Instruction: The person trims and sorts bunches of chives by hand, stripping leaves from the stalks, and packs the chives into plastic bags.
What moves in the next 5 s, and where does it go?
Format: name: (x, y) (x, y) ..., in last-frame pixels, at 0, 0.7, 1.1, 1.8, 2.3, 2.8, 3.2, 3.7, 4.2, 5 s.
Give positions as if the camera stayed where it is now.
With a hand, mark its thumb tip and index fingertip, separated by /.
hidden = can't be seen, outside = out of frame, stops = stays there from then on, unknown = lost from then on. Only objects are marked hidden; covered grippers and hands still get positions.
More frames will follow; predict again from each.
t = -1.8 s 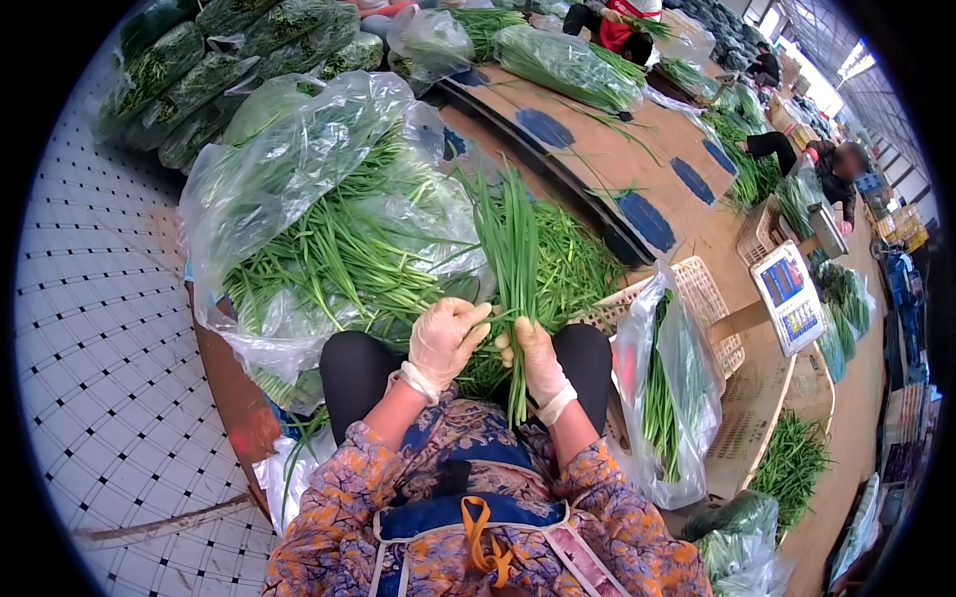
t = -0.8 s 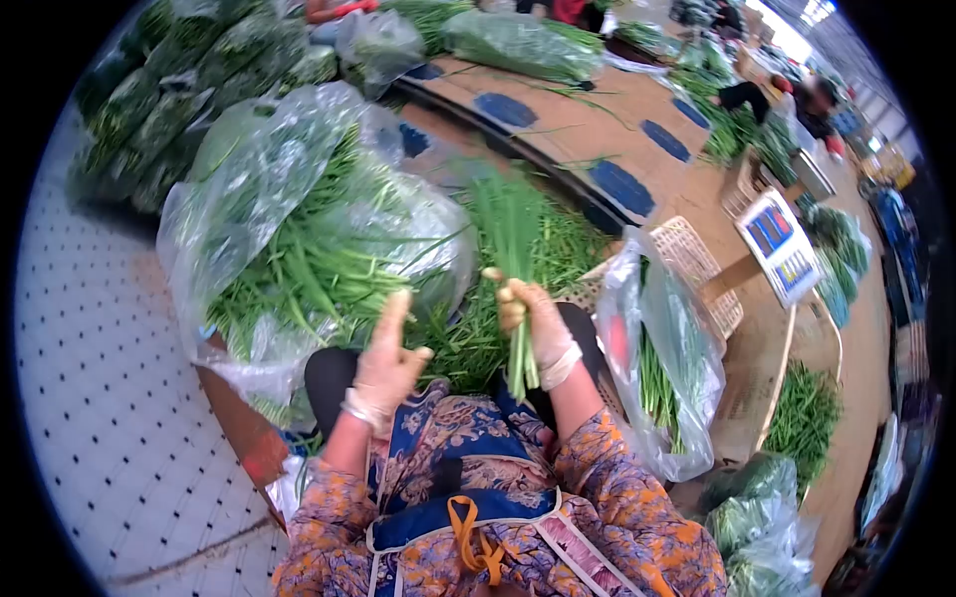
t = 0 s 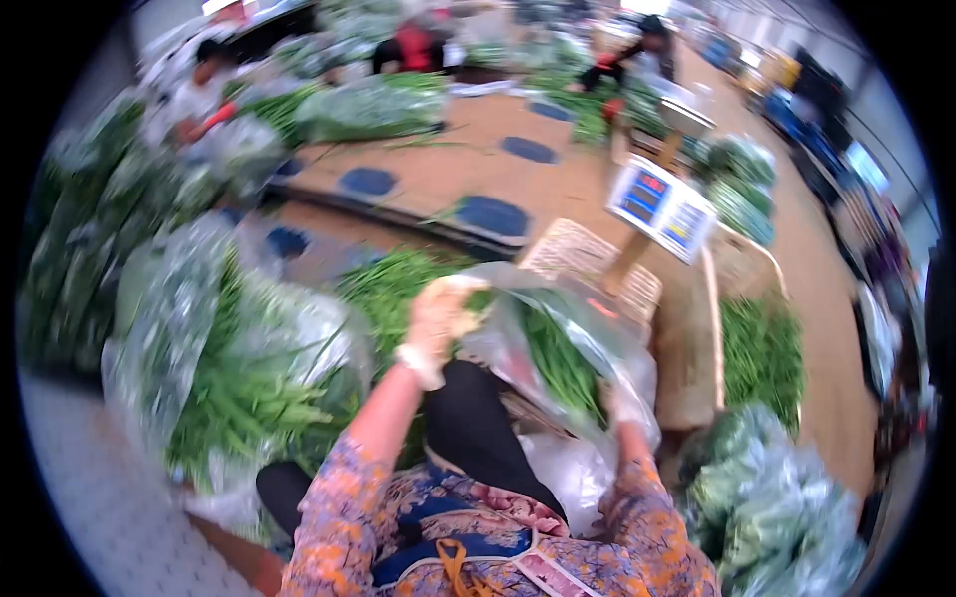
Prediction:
bunch of green chives: hidden (234, 404) (229, 401) (268, 421) (287, 437) (292, 437) (284, 439) (280, 434) (283, 430) (238, 470)
small clear plastic bag of chives: (568, 343) (540, 365) stops
left hand: (473, 288)/(479, 286) (242, 441)/(217, 446) (234, 447)/(223, 445) (291, 449)/(301, 432) (322, 458)/(334, 442) (332, 454)/(337, 441) (320, 456)/(331, 449) (310, 458)/(326, 437) (349, 454)/(350, 448) (273, 468)/(283, 452)
right hand: (597, 375)/(605, 370) (285, 433)/(286, 417) (264, 419)/(270, 415) (349, 416)/(333, 394) (322, 445)/(332, 437) (334, 441)/(333, 442) (374, 333)/(376, 325) (341, 459)/(342, 473) (319, 447)/(323, 431) (330, 347)/(342, 339)

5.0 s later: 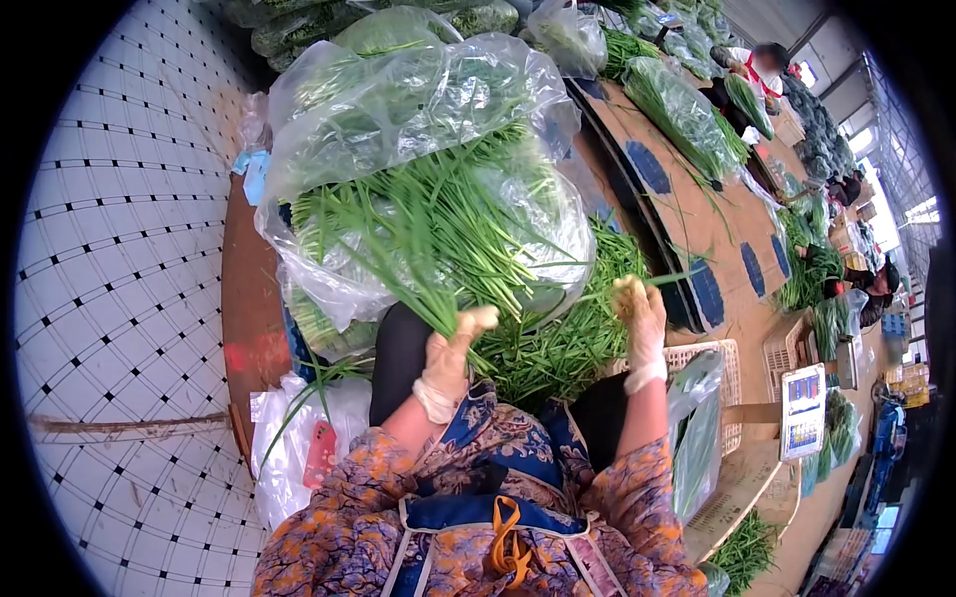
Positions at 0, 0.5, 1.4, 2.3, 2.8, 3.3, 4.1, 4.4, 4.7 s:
bunch of green chives: (415, 284) (406, 292) (416, 287) (475, 244) (475, 236) (473, 254) (464, 243) (472, 246) (472, 248)
left hand: (473, 323)/(489, 317) (484, 312)/(498, 315) (491, 312)/(506, 318) (506, 305)/(515, 300) (489, 303)/(514, 295) (510, 310)/(514, 306) (516, 322)/(510, 303) (482, 324)/(504, 319) (503, 313)/(511, 310)
right hand: (619, 286)/(620, 286) (512, 286)/(523, 231) (546, 269)/(543, 270) (564, 283)/(547, 288) (512, 321)/(509, 318) (577, 305)/(561, 307) (485, 248)/(489, 244) (458, 344)/(451, 334) (671, 294)/(658, 293)

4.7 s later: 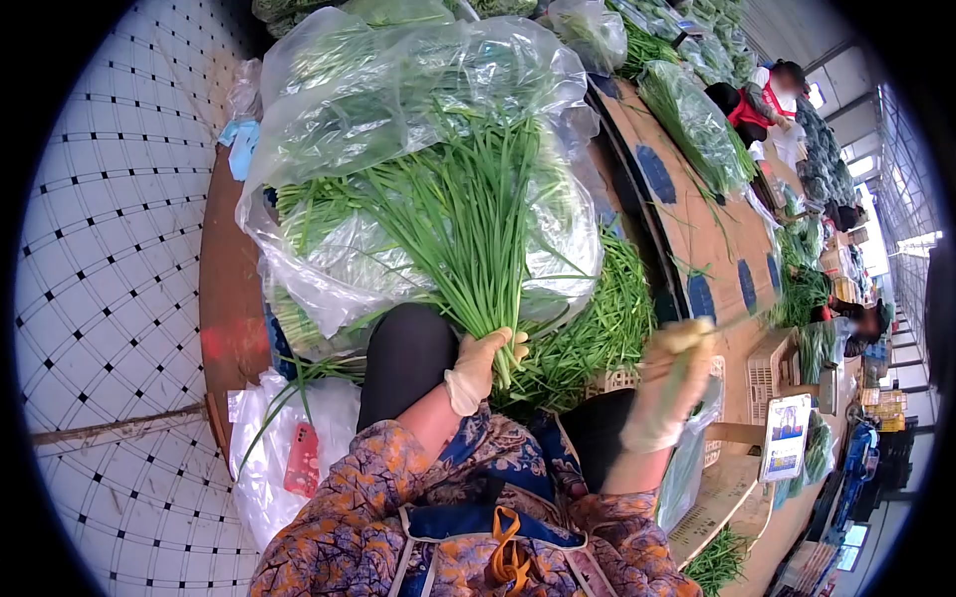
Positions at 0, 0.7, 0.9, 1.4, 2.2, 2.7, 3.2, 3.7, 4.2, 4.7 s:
bunch of green chives: (478, 254) (492, 268) (496, 271) (490, 276) (480, 268) (492, 247) (489, 261) (480, 264) stops
left hand: (507, 329)/(515, 324) (507, 334)/(524, 326) (491, 322)/(524, 324) (505, 330)/(528, 330) (507, 331)/(519, 325) (512, 336)/(520, 324) (516, 338)/(516, 323) (511, 329)/(516, 323) (503, 324)/(509, 313) (503, 325)/(518, 305)
right hand: (700, 343)/(685, 339) (549, 328)/(543, 318) (553, 325)/(545, 321) (562, 329)/(570, 307) (561, 321)/(567, 316) (530, 329)/(541, 329) (536, 331)/(539, 331) (665, 337)/(698, 318) (589, 363)/(596, 359) (659, 318)/(636, 312)

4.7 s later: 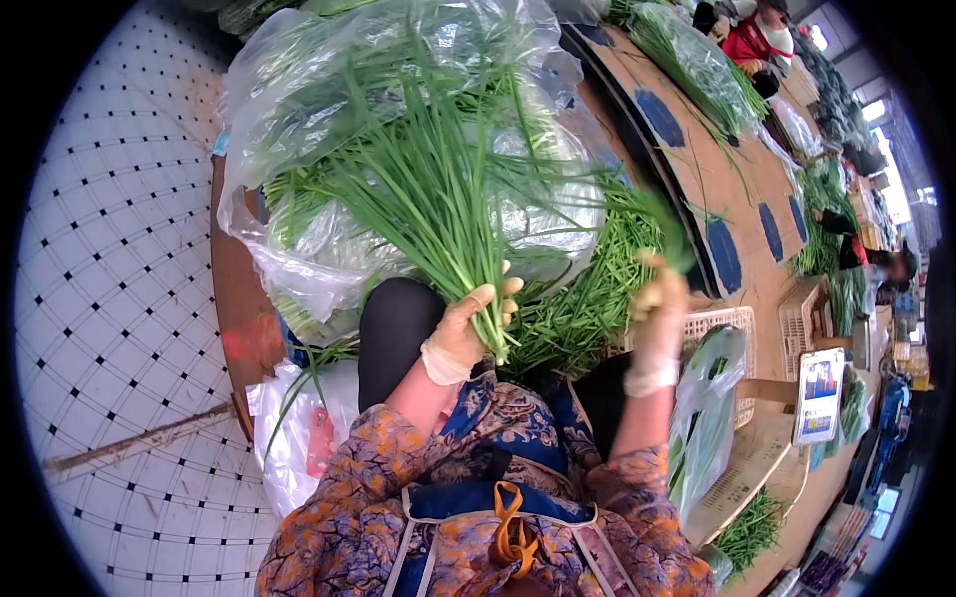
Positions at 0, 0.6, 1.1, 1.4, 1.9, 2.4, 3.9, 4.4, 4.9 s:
bunch of green chives: (448, 231) (450, 238) (503, 237) (464, 236) (507, 249) (489, 266) (496, 261) (709, 215) (713, 355)
small clear plastic bag of chives: (705, 418) (705, 418) (705, 418) (705, 418) (705, 418) (705, 418) (705, 418) (705, 418) (723, 442)
left hand: (486, 290)/(504, 267) (496, 303)/(515, 288) (484, 297)/(521, 298) (476, 312)/(502, 319) (500, 360)/(530, 331) (507, 350)/(521, 327) (501, 348)/(518, 332) (628, 399)/(638, 365) (751, 386)/(753, 373)
right hand: (659, 267)/(633, 262) (517, 313)/(528, 278) (527, 287)/(527, 273) (491, 314)/(511, 267) (621, 273)/(627, 247) (650, 322)/(627, 295) (640, 295)/(662, 267) (698, 410)/(757, 372) (707, 435)/(733, 406)

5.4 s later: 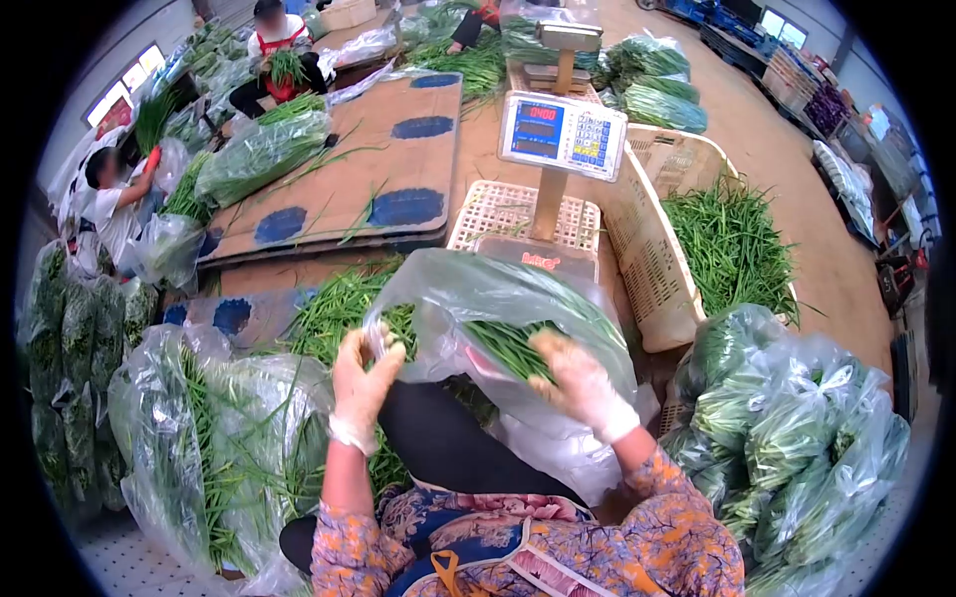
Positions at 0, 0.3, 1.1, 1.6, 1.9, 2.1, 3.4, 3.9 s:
small clear plastic bag of chives: (505, 325) (503, 329) (517, 335) (511, 353) (510, 349) (500, 352) (531, 329) (882, 402)
left hand: (399, 349)/(383, 333) (414, 371)/(386, 352) (398, 239)/(417, 202) (547, 317)/(588, 346) (510, 323)/(528, 322) (553, 360)/(569, 357) (339, 481)/(351, 474) (342, 472)/(351, 468)
right hand: (537, 382)/(542, 337) (557, 389)/(569, 332) (712, 306)/(688, 282) (571, 347)/(572, 342) (634, 310)/(625, 319) (560, 336)/(551, 331) (624, 373)/(614, 310) (852, 438)/(861, 439)

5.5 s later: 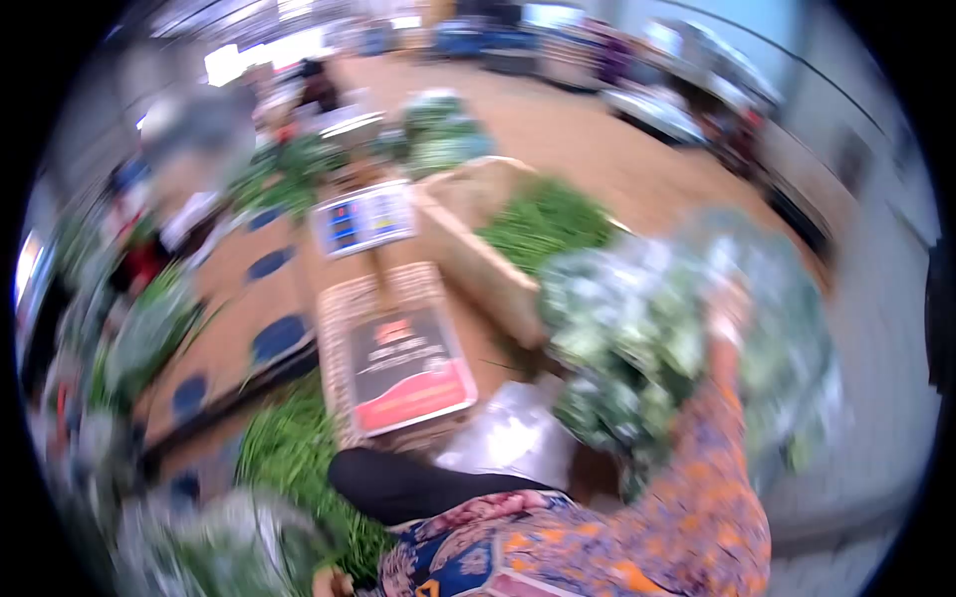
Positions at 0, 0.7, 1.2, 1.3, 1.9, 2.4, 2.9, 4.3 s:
small clear plastic bag of chives: (732, 269) (797, 324) (832, 361) (838, 368) hidden hidden hidden hidden

